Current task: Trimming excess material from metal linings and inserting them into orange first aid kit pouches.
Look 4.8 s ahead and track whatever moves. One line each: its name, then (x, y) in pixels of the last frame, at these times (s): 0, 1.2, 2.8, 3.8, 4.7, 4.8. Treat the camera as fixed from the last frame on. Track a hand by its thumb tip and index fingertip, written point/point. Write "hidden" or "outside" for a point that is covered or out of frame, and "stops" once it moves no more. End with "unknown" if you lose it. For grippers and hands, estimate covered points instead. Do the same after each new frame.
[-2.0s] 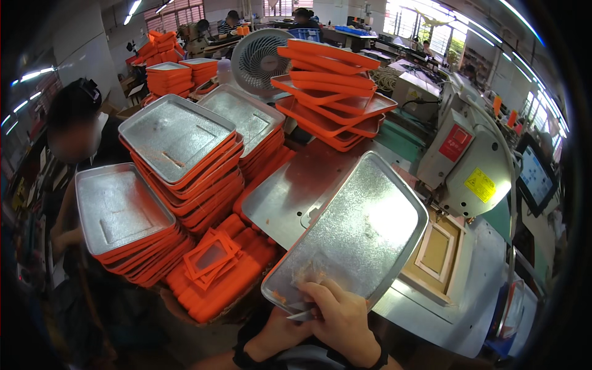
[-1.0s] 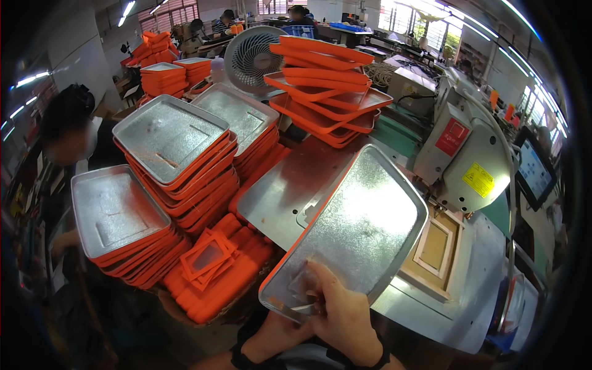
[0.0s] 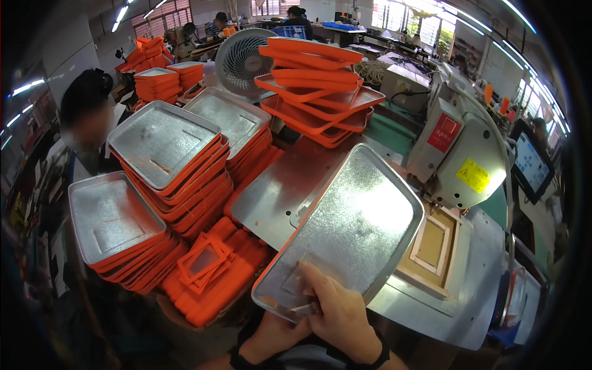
orange first aid case shell with silver lining: (344, 231) (347, 230) (283, 228) (358, 165) (322, 232) (322, 233)
small metal thread snips: (306, 307) (316, 299) hidden (440, 233) (352, 289) (374, 286)
left hand: (320, 319)/(314, 298) (316, 317)/(315, 297) (266, 262)/(264, 238) (301, 295)/(268, 256) (275, 289)/(293, 269) (274, 285)/(294, 268)
right hand: (314, 301)/(302, 272) (312, 295)/(312, 262) (372, 256)/(385, 238) (393, 233)/(398, 240) (351, 287)/(346, 267) (363, 288)/(362, 267)

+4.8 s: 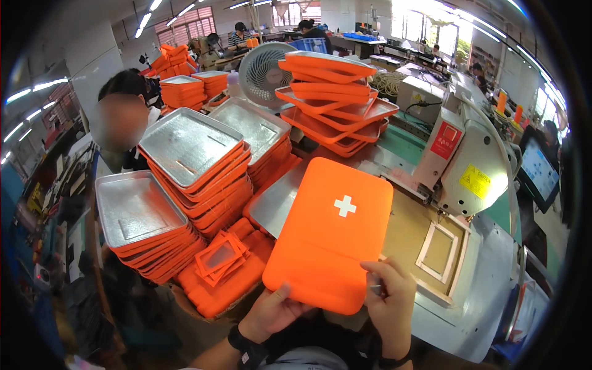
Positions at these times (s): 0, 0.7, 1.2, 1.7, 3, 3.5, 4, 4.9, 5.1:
orange first aid case shell with silver lining: (330, 234) (332, 228) (333, 228) (333, 227) (312, 210) (282, 179) (554, 211) hidden hidden
small metal thread snips: (376, 287) (344, 328) (349, 329) (352, 315) (337, 328) hidden hidden hidden hidden
left hand: (283, 281)/(303, 268) (281, 288)/(296, 269) (283, 287)/(297, 271) (283, 287)/(293, 267) (262, 283)/(265, 258) (257, 285)/(260, 267) (456, 365)/(503, 340) (403, 340)/(418, 330) (401, 291)/(418, 270)
right hand: (366, 288)/(366, 268) (349, 321)/(347, 306) (350, 320)/(354, 305) (354, 311)/(360, 298) (340, 325)/(321, 298) (350, 303)/(356, 276) (500, 314)/(497, 309) (515, 324)/(514, 319) unknown

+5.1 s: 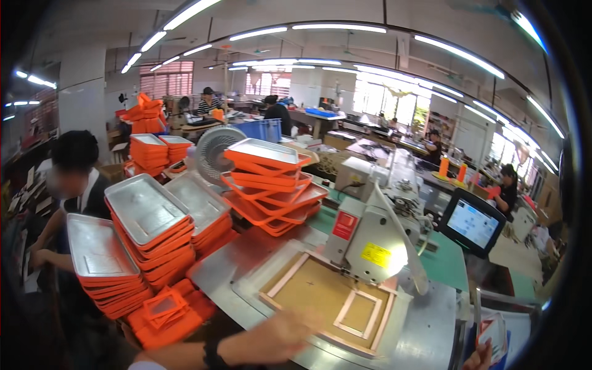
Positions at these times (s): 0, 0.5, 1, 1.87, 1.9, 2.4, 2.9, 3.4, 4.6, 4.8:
orange first aid case shell with silver lining: (265, 153) (256, 152) (237, 278) (248, 357) (248, 357) (256, 362) (256, 359) (258, 361) stops
small metal thread snips: hidden hidden outside (309, 366) (308, 366) (290, 362) outside outside outside outside
left hand: (310, 345)/(323, 328) (234, 162)/(237, 152) (182, 320)/(188, 311) (212, 338)/(208, 313) (214, 335)/(213, 314) (225, 343)/(228, 329) (225, 342)/(228, 326) (227, 344)/(228, 329) stops
right hand: (490, 345)/(487, 341) outside (328, 361)/(307, 359) outside/(299, 365) outside/(301, 368) (302, 357)/(294, 349) outside/(298, 361) (294, 368)/(292, 355) outside/(294, 359) outside/(294, 358)

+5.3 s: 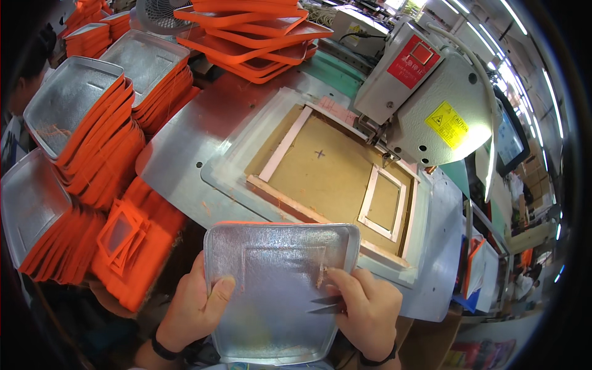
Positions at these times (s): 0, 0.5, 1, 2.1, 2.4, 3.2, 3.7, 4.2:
small metal thread snips: (328, 305) (319, 293) (328, 312) (332, 325) (332, 324) (334, 327) (343, 314) (329, 303)
left hand: (231, 280)/(223, 250) (233, 284)/(226, 255) (235, 284)/(227, 254) (236, 284)/(228, 255) (236, 285)/(228, 256) (237, 286)/(230, 258) (238, 286)/(230, 260) (240, 286)/(231, 263)
right hand: (337, 297)/(331, 277) (330, 283)/(331, 280) (340, 307)/(327, 281) (338, 316)/(326, 294) (339, 317)/(326, 296) (341, 314)/(325, 292) (332, 300)/(336, 291) (333, 298)/(332, 292)

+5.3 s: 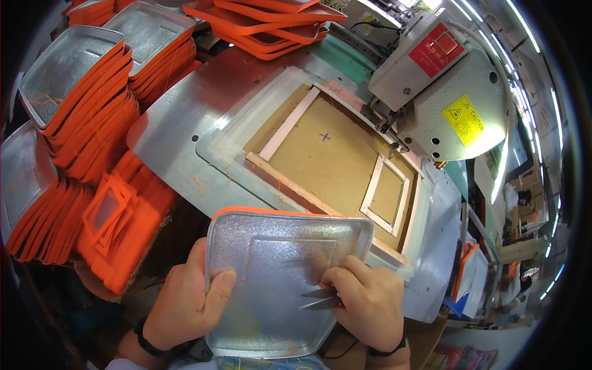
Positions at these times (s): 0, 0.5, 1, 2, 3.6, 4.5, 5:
small metal thread snips: (323, 299) (340, 331) (336, 300) (333, 283) (307, 290) (311, 298) (305, 304)
left hand: (232, 274)/(223, 248) (229, 270)/(222, 241) (228, 266)/(221, 235) (225, 266)/(218, 238) (233, 268)/(225, 239) (239, 274)/(228, 245) (239, 276)/(228, 247)
right hand: (333, 292)/(332, 285) (327, 313)/(332, 307) (340, 281)/(341, 253) (339, 276)/(332, 243) (315, 281)/(298, 241) (316, 293)/(302, 247) (311, 295)/(302, 253)

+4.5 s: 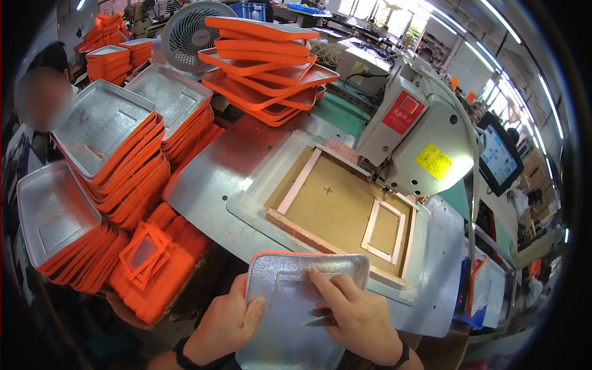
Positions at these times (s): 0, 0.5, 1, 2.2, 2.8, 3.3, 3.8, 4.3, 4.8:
orange first aid case shell with silver lining: (300, 312) (300, 314) (301, 314) (302, 311) (301, 312) (301, 300) stops
small metal thread snips: (323, 317) (319, 322) (312, 323) (306, 321) (305, 319) (315, 317) (302, 324) (295, 329) (294, 330)
left hand: (264, 302)/(254, 280) (264, 303)/(254, 282) (263, 304)/(252, 285) (265, 299)/(254, 279) (264, 299)/(253, 278) (266, 291)/(250, 263) (296, 264)/(299, 258) (289, 260)/(294, 256) (242, 252)/(237, 254)
right hand: (327, 314)/(313, 277) (323, 316)/(313, 281) (321, 317)/(311, 281) (314, 317)/(305, 275) (314, 317)/(303, 276) (313, 320)/(313, 306) (309, 327)/(311, 319) (304, 329)/(307, 320) (307, 330)/(306, 321)

